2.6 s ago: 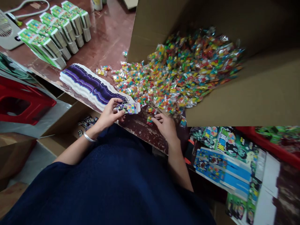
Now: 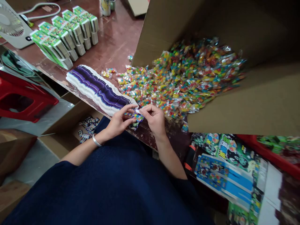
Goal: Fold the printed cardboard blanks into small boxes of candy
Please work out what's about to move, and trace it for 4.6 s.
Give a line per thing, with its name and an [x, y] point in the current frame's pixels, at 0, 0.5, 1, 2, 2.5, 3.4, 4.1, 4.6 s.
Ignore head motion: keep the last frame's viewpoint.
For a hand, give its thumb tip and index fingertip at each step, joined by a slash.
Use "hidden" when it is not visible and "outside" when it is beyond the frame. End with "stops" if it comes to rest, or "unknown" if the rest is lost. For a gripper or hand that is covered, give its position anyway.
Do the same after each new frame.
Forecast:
purple printed candy box: [136, 119] [98, 118] hidden hidden hidden hidden hidden hidden
purple printed candy box: hidden [128, 110] [129, 111] [134, 122] [135, 119] [135, 120] [135, 120] [135, 122]
left hand: [136, 120]/[137, 108] [102, 120]/[107, 116] [122, 114]/[126, 105] [133, 124]/[135, 119] [137, 123]/[138, 119] [136, 120]/[134, 111] [134, 121]/[134, 108] [136, 120]/[133, 113]
right hand: [140, 109]/[141, 113] [141, 108]/[139, 106] [134, 107]/[135, 102] [146, 110]/[146, 108] [140, 119]/[145, 116] [140, 112]/[141, 113] [137, 108]/[140, 112] [142, 114]/[142, 111]

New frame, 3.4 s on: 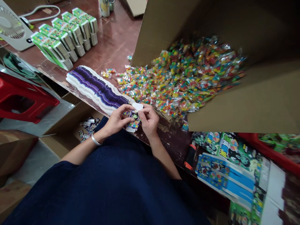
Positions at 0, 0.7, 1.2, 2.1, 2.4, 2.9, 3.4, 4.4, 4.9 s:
purple printed candy box: [135, 119] [134, 120] [134, 122] [137, 116] [141, 116] [138, 115] [136, 118] [133, 118] [97, 115]
clear packet of colorful candy: hidden hidden hidden [170, 121] [148, 112] hidden hidden hidden hidden
left hand: [136, 119]/[133, 110] [133, 121]/[133, 108] [135, 119]/[132, 113] [135, 122]/[134, 115] [137, 121]/[137, 117] [136, 119]/[136, 109] [138, 119]/[136, 110] [133, 118]/[133, 107] [98, 118]/[102, 113]
right hand: [139, 112]/[140, 112] [136, 108]/[139, 112] [141, 113]/[141, 110] [171, 118]/[173, 118] [149, 109]/[152, 111] [144, 111]/[143, 105] [139, 115]/[140, 109] [137, 110]/[138, 113] [140, 108]/[140, 108]

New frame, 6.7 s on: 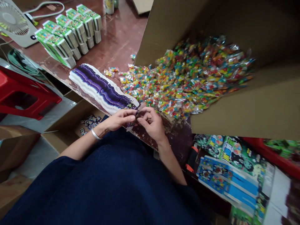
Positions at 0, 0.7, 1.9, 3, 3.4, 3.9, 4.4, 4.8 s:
clear packet of colorful candy: hidden hidden hidden [153, 115] [146, 115] hidden hidden hidden
left hand: [138, 119]/[141, 118] [139, 115]/[137, 102] [136, 118]/[139, 108] [135, 120]/[139, 115] [136, 122]/[139, 119] [139, 121]/[138, 106] [140, 119]/[138, 111] [137, 118]/[131, 108]
right hand: [138, 118]/[139, 112] [142, 111]/[145, 104] [142, 109]/[143, 115] [158, 115]/[155, 115] [148, 115]/[145, 115] [152, 111]/[151, 108] [143, 114]/[143, 112] [140, 111]/[143, 112]

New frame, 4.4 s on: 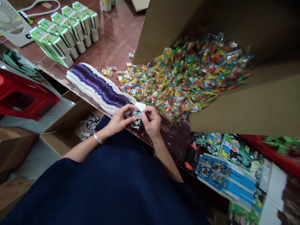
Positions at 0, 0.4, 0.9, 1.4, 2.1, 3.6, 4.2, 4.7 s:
purple printed candy box: hidden hidden hidden [128, 108] [127, 109] [137, 112] [134, 120] [133, 120]
left hand: [139, 118]/[136, 110] [135, 117]/[130, 108] [133, 118]/[134, 107] [107, 114]/[109, 108] [122, 111]/[124, 102] [136, 116]/[134, 107] [137, 122]/[134, 111] [136, 123]/[129, 111]
right hand: [141, 113]/[142, 111] [138, 111]/[141, 111] [139, 108]/[139, 114] [137, 106]/[137, 103] [134, 107]/[135, 101] [140, 114]/[141, 113] [140, 113]/[140, 114] [135, 111]/[138, 111]

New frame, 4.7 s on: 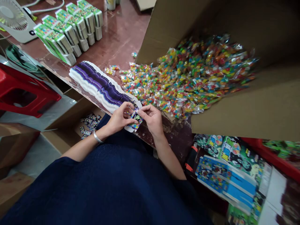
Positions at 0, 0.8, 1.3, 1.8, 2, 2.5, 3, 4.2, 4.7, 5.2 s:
purple printed candy box: [135, 120] [134, 126] [135, 122] [137, 113] [140, 115] [140, 117] [137, 117] hidden hidden hidden
purple printed candy box: hidden [132, 105] [132, 105] [132, 105] [132, 105] hidden hidden [130, 110] [135, 111] [134, 118]
left hand: [138, 123]/[132, 110] [137, 125]/[135, 118] [133, 117]/[127, 111] [133, 118]/[135, 113] [136, 121]/[138, 115] [140, 120]/[140, 109] [136, 118]/[133, 109] [123, 113]/[126, 106] [130, 114]/[129, 109] [136, 119]/[139, 115]
right hand: [138, 111]/[141, 111] [140, 120]/[136, 119] [146, 107]/[150, 106] [157, 108]/[156, 105] [146, 108]/[149, 109] [143, 113]/[143, 109] [140, 109]/[143, 109] [139, 106]/[139, 105] [144, 107]/[144, 108] [138, 118]/[138, 108]

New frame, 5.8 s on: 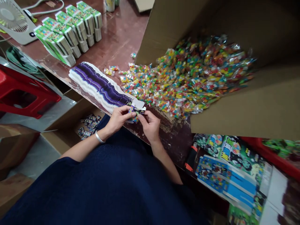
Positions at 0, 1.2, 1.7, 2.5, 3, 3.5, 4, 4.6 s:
purple printed candy box: [136, 112] [135, 120] [135, 123] [137, 112] [139, 113] [141, 113] [138, 119] [137, 118]
clear packet of colorful candy: hidden hidden hidden [167, 108] [161, 106] hidden hidden hidden
left hand: [137, 113]/[134, 112] [136, 120]/[133, 110] [137, 120]/[137, 113] [134, 119]/[134, 113] [138, 117]/[135, 115] [139, 118]/[137, 104] [140, 122]/[134, 109] [136, 121]/[137, 108]
right hand: [139, 115]/[140, 112] [138, 111]/[140, 112] [139, 115]/[139, 115] [171, 104]/[171, 106] [169, 103]/[169, 106] [147, 110]/[146, 106] [144, 110]/[147, 109] [140, 110]/[141, 112]

